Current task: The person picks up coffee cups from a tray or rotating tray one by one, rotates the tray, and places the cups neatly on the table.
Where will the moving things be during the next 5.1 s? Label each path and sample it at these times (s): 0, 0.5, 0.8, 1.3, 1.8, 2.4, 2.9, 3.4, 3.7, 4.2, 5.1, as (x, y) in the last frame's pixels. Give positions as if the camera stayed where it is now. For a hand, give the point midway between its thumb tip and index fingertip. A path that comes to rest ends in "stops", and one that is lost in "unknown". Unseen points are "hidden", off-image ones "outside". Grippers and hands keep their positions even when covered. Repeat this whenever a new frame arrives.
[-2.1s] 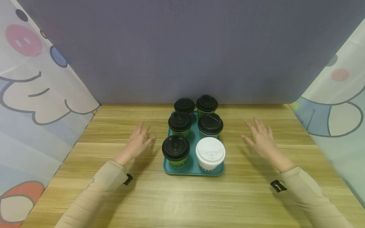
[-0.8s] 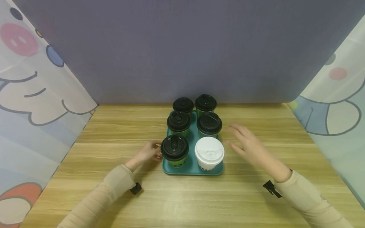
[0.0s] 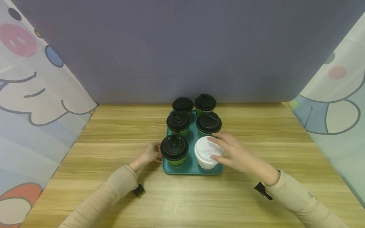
white paper coffee cup with white lid: (208, 154) (208, 155) (208, 155) (213, 151) (234, 136) (247, 117) (250, 110) (250, 105) (251, 104) (255, 106) (256, 109)
right hand: (211, 151) (204, 156) (202, 159) (211, 155) (233, 136) (249, 113) (253, 101) (252, 95) (253, 94) (257, 96) (258, 99)

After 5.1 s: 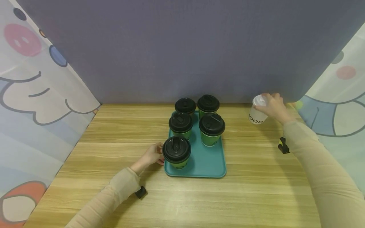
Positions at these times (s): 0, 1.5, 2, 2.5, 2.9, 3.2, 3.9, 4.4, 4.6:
right hand: (262, 99) (251, 96) (235, 104) (218, 114) (204, 126) (195, 134) (178, 149) (172, 154) (170, 155)

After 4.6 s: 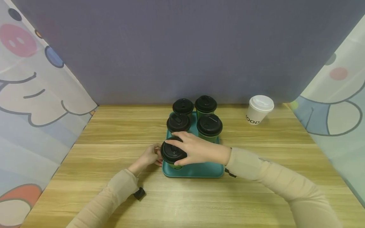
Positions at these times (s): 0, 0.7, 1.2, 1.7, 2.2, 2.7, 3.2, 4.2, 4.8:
green paper coffee cup with black lid: (175, 153) (175, 153) (179, 154) (186, 153) (196, 151) (213, 149) (228, 147) (238, 126) (234, 116)
right hand: (169, 155) (168, 158) (172, 158) (180, 158) (191, 156) (209, 152) (226, 147) (239, 122) (233, 109)

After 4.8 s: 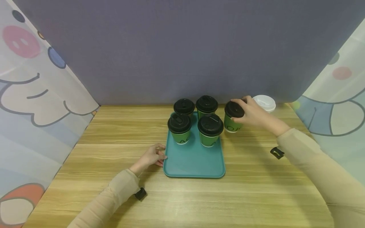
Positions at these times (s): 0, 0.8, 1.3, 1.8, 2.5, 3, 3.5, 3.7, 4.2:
right hand: (234, 109) (232, 102) (231, 101) (231, 101) (232, 101) (232, 100) (231, 101) (229, 102) (219, 106)

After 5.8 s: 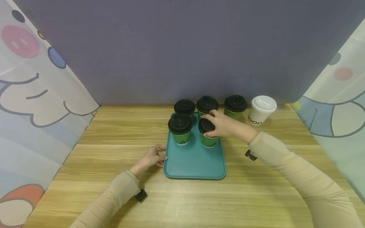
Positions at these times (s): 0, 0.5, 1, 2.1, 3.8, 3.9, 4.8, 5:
green paper coffee cup with black lid: (210, 131) (210, 132) (211, 133) (230, 128) (268, 127) (269, 127) (272, 128) (272, 128)
right hand: (203, 126) (203, 128) (204, 128) (227, 122) (271, 120) (272, 120) (275, 120) (275, 120)

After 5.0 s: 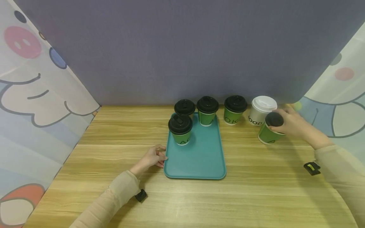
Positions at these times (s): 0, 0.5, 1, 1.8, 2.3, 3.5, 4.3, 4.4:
right hand: (276, 120) (275, 120) (273, 117) (251, 115) (233, 117) (200, 119) (184, 120) (183, 120)

